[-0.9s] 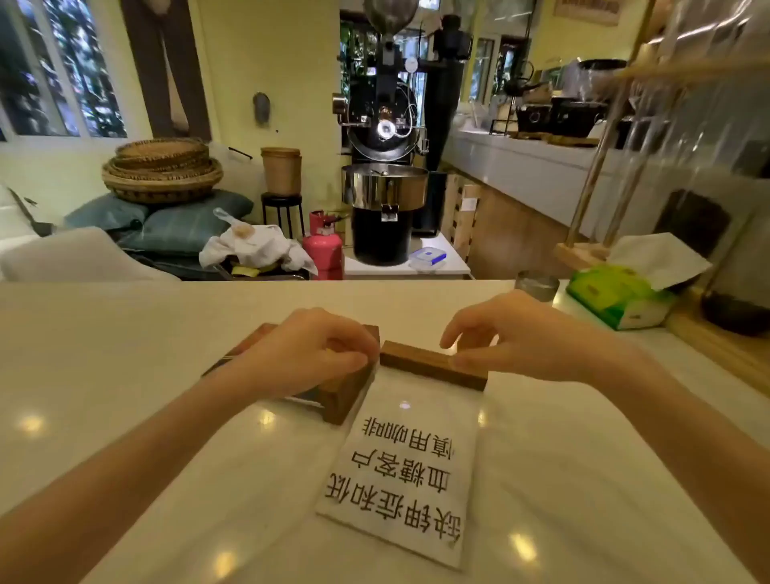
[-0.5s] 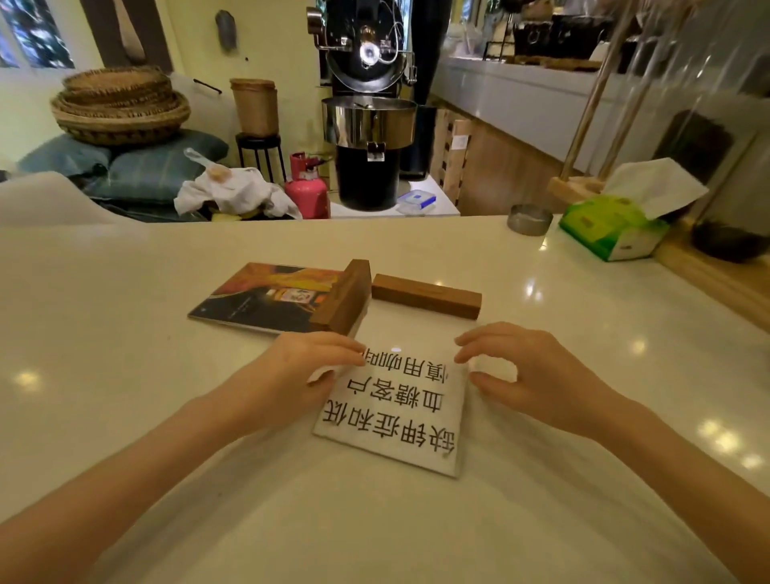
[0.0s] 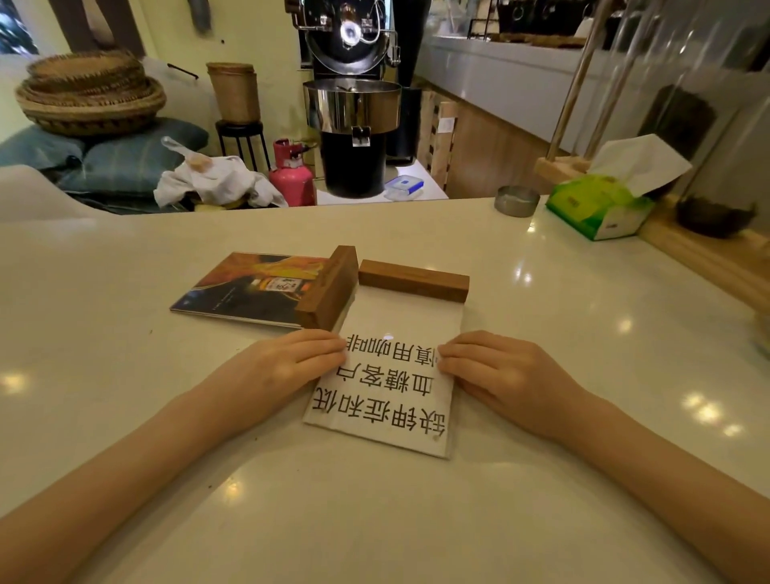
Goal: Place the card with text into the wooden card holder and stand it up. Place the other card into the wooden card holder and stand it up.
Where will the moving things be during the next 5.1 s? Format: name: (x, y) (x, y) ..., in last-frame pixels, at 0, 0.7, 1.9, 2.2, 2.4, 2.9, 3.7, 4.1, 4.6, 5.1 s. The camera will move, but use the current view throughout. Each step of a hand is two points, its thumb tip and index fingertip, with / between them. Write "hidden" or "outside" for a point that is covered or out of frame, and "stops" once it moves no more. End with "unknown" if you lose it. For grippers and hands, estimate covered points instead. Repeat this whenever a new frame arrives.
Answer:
white text sign with wooden base: (391, 359) (419, 272) (423, 215) (428, 206) (428, 206) (428, 206) (428, 206) (428, 206) (428, 206) (424, 218)
colorful picture sign with wooden base: (267, 289) (267, 289) (267, 289) (267, 289) (267, 289) (264, 279) (260, 226) (304, 232) stops
left hand: (308, 401)/(343, 364) (339, 271)/(360, 241) (350, 192)/(351, 185) (277, 215)/(293, 226) (233, 267)/(244, 289) (250, 312)/(255, 321) (254, 266)/(248, 268) (293, 274)/(288, 272) (312, 289)/(292, 258) (304, 289)/(303, 270)
right hand: (453, 370)/(444, 366) (477, 285)/(466, 264) (469, 242)/(469, 234) (333, 239)/(324, 242) (284, 220)/(278, 224) (281, 262)/(286, 262) (290, 228)/(285, 188) (322, 235)/(318, 198) (388, 293)/(379, 291) (456, 255)/(463, 233)

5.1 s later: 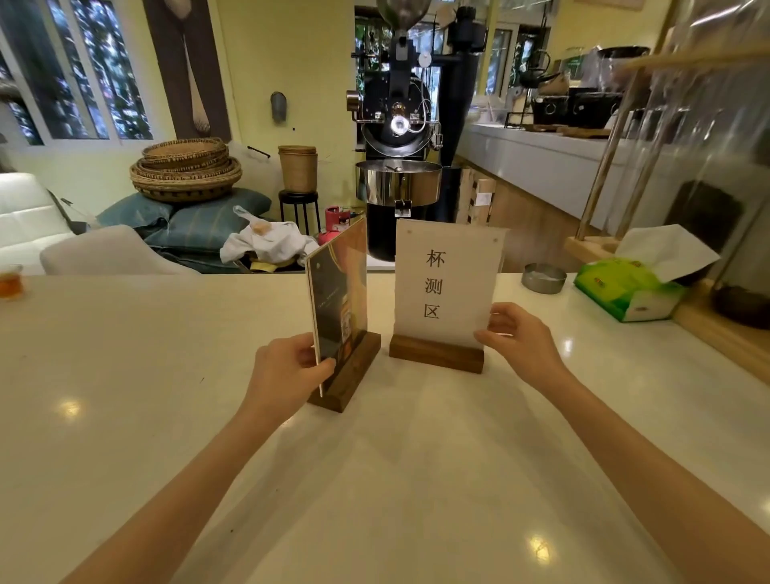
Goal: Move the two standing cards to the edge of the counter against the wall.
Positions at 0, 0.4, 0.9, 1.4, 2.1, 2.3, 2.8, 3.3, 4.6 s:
white text sign with wooden base: (445, 296) (450, 298) (567, 299) (732, 303) outside outside outside outside outside
colorful picture sign with wooden base: (340, 311) (348, 312) (497, 302) (647, 291) (730, 294) (729, 295) (726, 300) (733, 305) (756, 302)
left hand: (334, 354)/(335, 336) (341, 361)/(347, 349) (498, 349)/(503, 324) (646, 345)/(654, 338) (752, 347)/(733, 331) (755, 346)/(725, 330) (745, 371)/(716, 327) (724, 397)/(703, 353) (650, 340)/(616, 294)
right hand: (475, 331)/(482, 311) (481, 335)/(482, 328) (578, 352)/(586, 349) (721, 352)/(724, 349) outside outside outside outside outside

